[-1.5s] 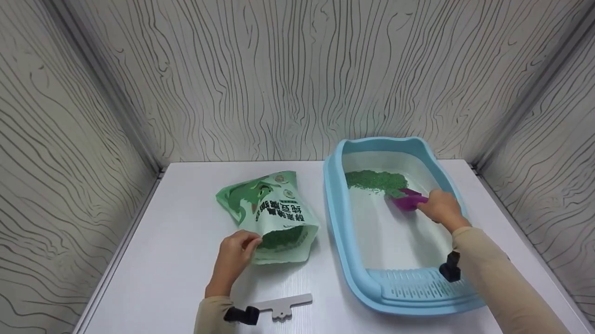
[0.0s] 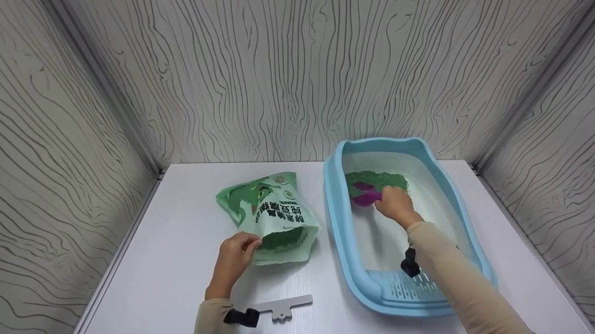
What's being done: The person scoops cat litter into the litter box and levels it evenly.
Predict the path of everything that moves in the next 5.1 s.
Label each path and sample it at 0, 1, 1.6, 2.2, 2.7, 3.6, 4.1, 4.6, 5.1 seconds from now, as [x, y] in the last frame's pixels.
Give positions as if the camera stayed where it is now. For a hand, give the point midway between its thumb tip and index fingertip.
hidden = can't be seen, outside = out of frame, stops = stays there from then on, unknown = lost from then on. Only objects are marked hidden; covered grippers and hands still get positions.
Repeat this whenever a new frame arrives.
purple plastic scoop: [370, 195] [363, 193] [380, 194] [409, 197] [423, 194] [429, 182] [431, 185] [425, 191] [414, 197]
right hand: [388, 211] [380, 208] [397, 209] [427, 213] [439, 211] [447, 198] [452, 210] [445, 222] [439, 226]

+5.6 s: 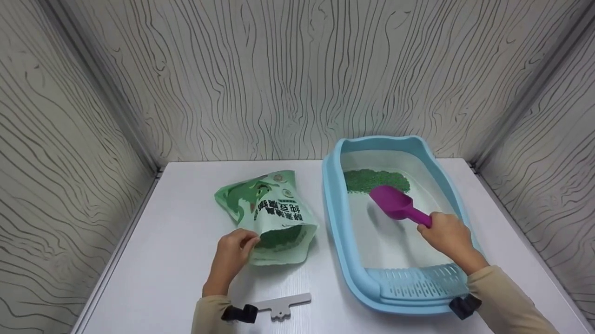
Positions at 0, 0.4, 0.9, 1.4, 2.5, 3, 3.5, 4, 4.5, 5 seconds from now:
purple plastic scoop: [400, 207] [397, 210] [392, 212] [390, 214] [383, 215] [361, 227] [343, 240] [332, 252] [320, 263] [314, 262]
right hand: [432, 237] [432, 241] [427, 246] [427, 250] [422, 252] [400, 261] [382, 273] [372, 284] [359, 296] [346, 294]

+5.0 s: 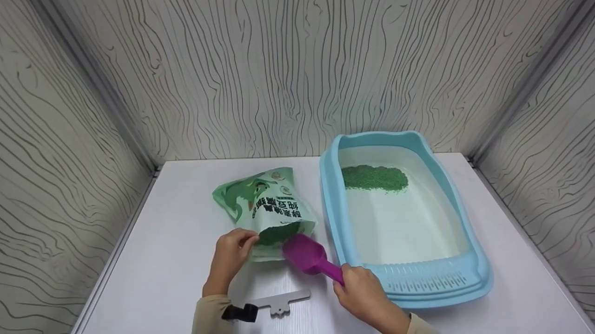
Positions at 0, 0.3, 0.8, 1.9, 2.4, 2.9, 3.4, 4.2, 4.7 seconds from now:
purple plastic scoop: [312, 259] [312, 257] [313, 255] [308, 254] [304, 250] [297, 244] [296, 243] [298, 248] [299, 248]
right hand: [345, 290] [341, 288] [339, 285] [329, 281] [324, 277] [314, 272] [314, 272] [319, 285] [320, 281]

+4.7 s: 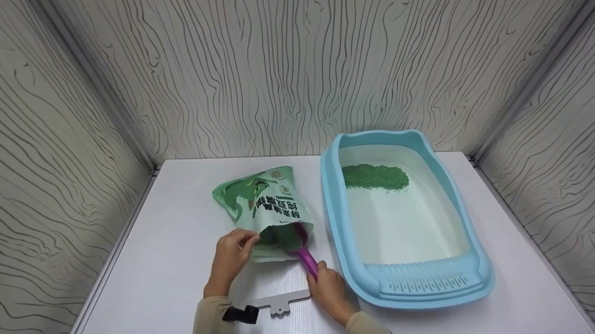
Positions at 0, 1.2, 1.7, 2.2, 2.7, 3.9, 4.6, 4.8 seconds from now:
purple plastic scoop: [298, 248] [299, 258] [299, 262] [300, 266] [299, 271] [302, 277] [308, 269] [310, 266]
right hand: [320, 281] [323, 296] [324, 300] [327, 305] [330, 312] [339, 316] [348, 309] [351, 306]

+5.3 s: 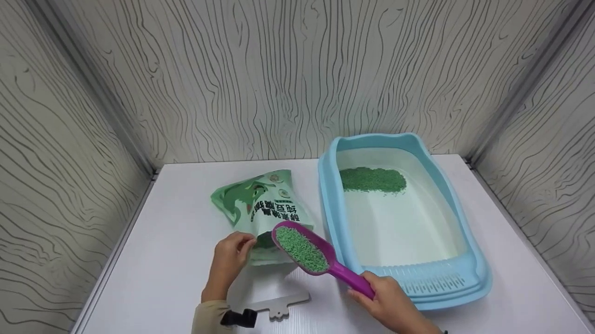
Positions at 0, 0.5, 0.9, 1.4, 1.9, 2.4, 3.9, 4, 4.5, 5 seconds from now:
purple plastic scoop: [319, 259] [332, 248] [344, 238] [355, 232] [364, 227] [370, 222] [397, 206] [400, 205] [407, 197] [415, 190]
right hand: [358, 298] [370, 289] [379, 280] [390, 274] [397, 270] [402, 265] [430, 248] [432, 247] [439, 238] [442, 228]

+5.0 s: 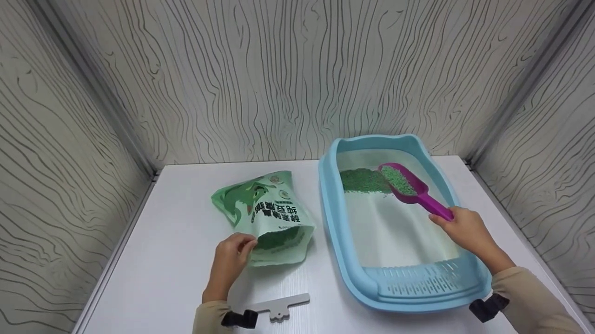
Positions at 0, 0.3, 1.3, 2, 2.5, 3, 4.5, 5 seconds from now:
purple plastic scoop: [415, 191] [418, 189] [424, 192] [423, 200] [424, 202] [422, 199] [405, 201] [391, 202]
right hand: [443, 229] [445, 227] [449, 224] [442, 226] [444, 225] [441, 220] [426, 216] [413, 216]

